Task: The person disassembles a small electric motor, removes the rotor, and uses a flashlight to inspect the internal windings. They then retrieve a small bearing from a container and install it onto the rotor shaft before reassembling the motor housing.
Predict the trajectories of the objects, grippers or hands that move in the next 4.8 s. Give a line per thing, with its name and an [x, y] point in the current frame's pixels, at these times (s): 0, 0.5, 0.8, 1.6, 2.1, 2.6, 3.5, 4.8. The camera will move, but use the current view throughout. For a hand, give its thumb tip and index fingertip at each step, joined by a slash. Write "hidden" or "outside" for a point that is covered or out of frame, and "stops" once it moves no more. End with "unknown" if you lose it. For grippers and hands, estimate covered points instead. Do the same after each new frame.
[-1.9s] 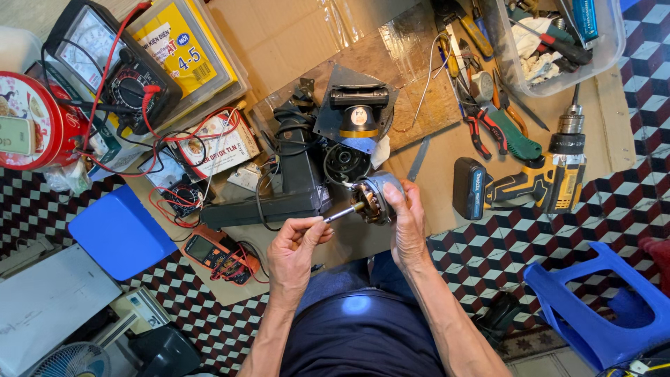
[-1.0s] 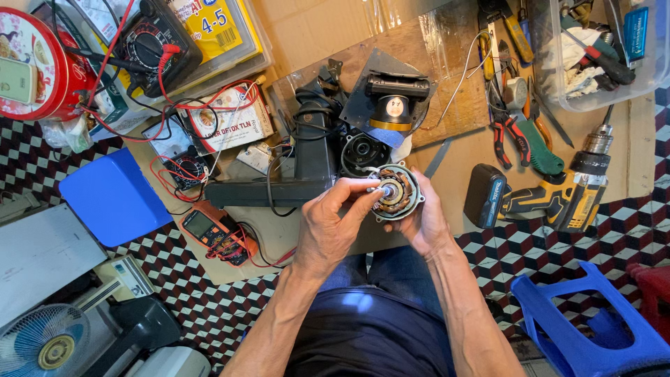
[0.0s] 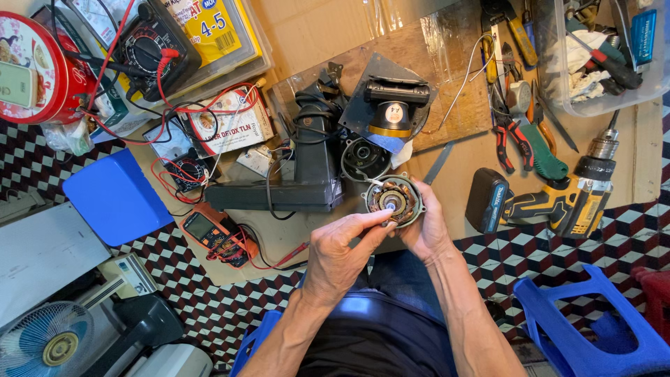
small electric motor with copper windings and rotor shaft: [394, 201] [397, 202] [397, 202] [404, 201] [405, 204] [405, 204] [403, 203] [381, 192]
left hand: [389, 230]/[388, 210] [401, 236]/[401, 215] [402, 231]/[401, 211] [394, 202]/[391, 184] [400, 208]/[400, 189] [401, 205]/[402, 187] [388, 203]/[378, 196] [359, 159]/[355, 157]
right hand: [416, 174]/[388, 178] [418, 173]/[395, 176] [420, 176]/[393, 178] [430, 180]/[397, 184] [428, 180]/[394, 188] [428, 180]/[393, 186] [428, 179]/[395, 188] [382, 195]/[397, 159]

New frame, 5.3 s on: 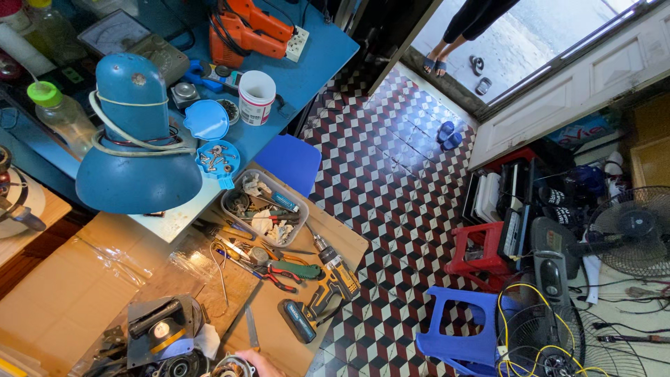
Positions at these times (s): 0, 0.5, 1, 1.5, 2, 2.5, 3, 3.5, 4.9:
small electric motor with copper windings and rotor shaft: [232, 370] outside [243, 363] [242, 366] [240, 368] [241, 372] stops
right hand: [214, 367]/[214, 337] [231, 335]/[209, 361] [255, 333]/[241, 349] [256, 333]/[240, 353] [253, 335]/[236, 358] [254, 337]/[239, 359] [257, 345]/[241, 370] [251, 346]/[238, 369] [252, 342]/[236, 369]

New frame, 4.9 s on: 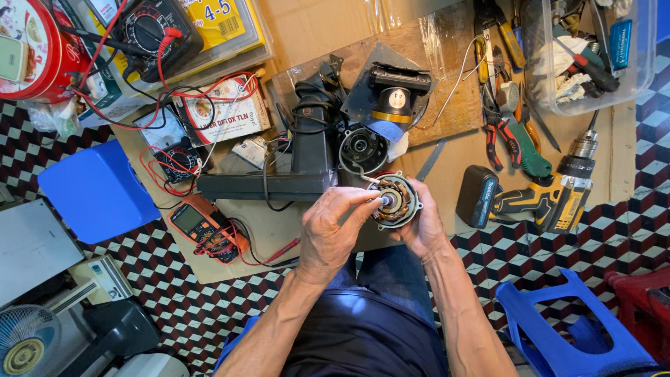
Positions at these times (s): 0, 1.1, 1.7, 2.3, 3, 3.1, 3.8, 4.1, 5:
small electric motor with copper windings and rotor shaft: [394, 200] [400, 196] [400, 196] [401, 200] [398, 201] [397, 202] [400, 201] [400, 198] [407, 181]
left hand: [377, 205]/[375, 191] [389, 189]/[377, 187] [391, 186]/[382, 183] [393, 194]/[385, 185] [379, 201]/[375, 189] [374, 203]/[371, 192] [374, 204]/[369, 195] [379, 206]/[374, 196] [393, 203]/[388, 191]
right hand: [414, 178]/[384, 184] [415, 165]/[391, 195] [418, 166]/[391, 193] [415, 172]/[389, 183] [414, 173]/[387, 186] [414, 173]/[387, 191] [417, 174]/[390, 193] [418, 170]/[389, 181] [430, 153]/[400, 160]

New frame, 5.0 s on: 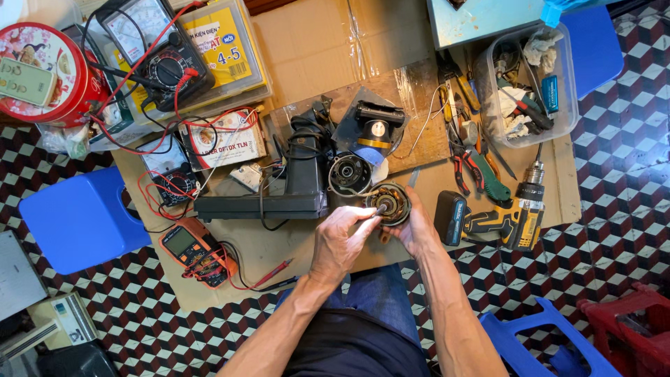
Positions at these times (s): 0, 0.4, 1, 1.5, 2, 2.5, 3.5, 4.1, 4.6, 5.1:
small electric motor with copper windings and rotor shaft: [388, 204] [379, 216] [381, 205] [380, 201] stops
crumpled white rag: [518, 126] [518, 126] [518, 126] [518, 126] [518, 126] [518, 126] [513, 127] [528, 123] [521, 154] [461, 184]
left hand: [377, 222]/[372, 211] [373, 225]/[371, 214] [379, 219]/[375, 208] [393, 215]/[388, 207] [386, 219]/[370, 194] [352, 246]/[340, 214] [384, 241]/[373, 204] [418, 206]/[440, 183] [424, 189]/[455, 170] [453, 177]/[462, 168]
right hand: [408, 180]/[382, 187] [398, 197]/[372, 200] [404, 182]/[379, 186] [443, 201]/[430, 199] [553, 157]/[493, 141] [566, 58]/[555, 46] [517, 112]/[508, 103] [534, 112]/[537, 109] [527, 143]/[526, 144] [484, 188]/[471, 180]

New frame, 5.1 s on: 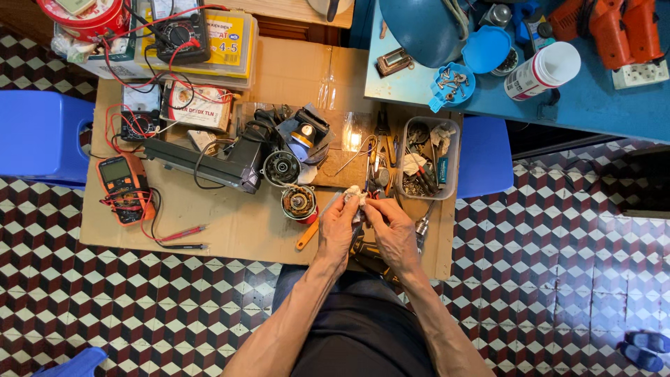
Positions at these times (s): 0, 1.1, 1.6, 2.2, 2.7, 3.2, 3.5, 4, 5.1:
crumpled white rag: [355, 199] [358, 196] [358, 207] [418, 176] [413, 164] stops
left hand: [354, 196]/[365, 195] [348, 204]/[362, 201] [347, 204]/[360, 202] [379, 205]/[378, 195] [294, 204]/[299, 191] [302, 210]/[301, 196] [304, 204]/[304, 193] [305, 197]/[307, 187] [363, 170]/[363, 165]
right hand: [371, 209]/[366, 203] [361, 210]/[358, 185] [357, 219]/[361, 189] [411, 183]/[413, 172] [416, 137]/[424, 124] [415, 63]/[420, 66] [413, 47]/[420, 46] [413, 54]/[416, 56] [379, 168]/[374, 170]

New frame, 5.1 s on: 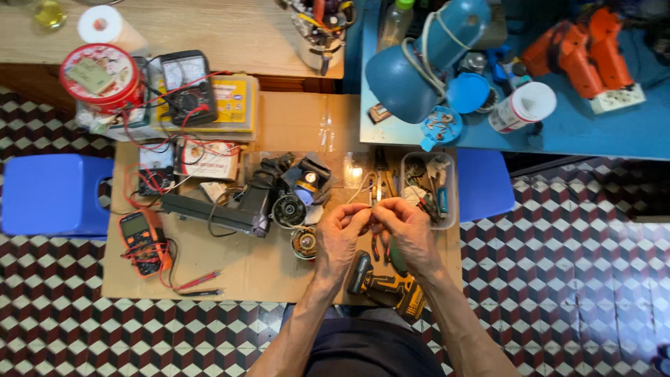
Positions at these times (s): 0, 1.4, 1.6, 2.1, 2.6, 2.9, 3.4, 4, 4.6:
white plastic jar with red label, holding small parts: hidden [524, 104] [525, 116] [417, 195] [394, 216] [390, 222] [384, 220] [377, 225] [386, 223]
left hand: [365, 210]/[365, 204] [343, 218]/[339, 206] [349, 217]/[345, 206] [361, 226]/[357, 213] [354, 205]/[360, 199] [359, 203]/[374, 199] [353, 196]/[383, 201] [355, 190]/[388, 187] [358, 184]/[387, 192]
right hand: [380, 205]/[376, 207] [495, 98]/[558, 83] [488, 121]/[549, 94] [394, 211]/[426, 173] [377, 237]/[398, 195] [372, 246]/[390, 198] [372, 239]/[388, 201] [382, 245]/[380, 208] [390, 247]/[388, 207]

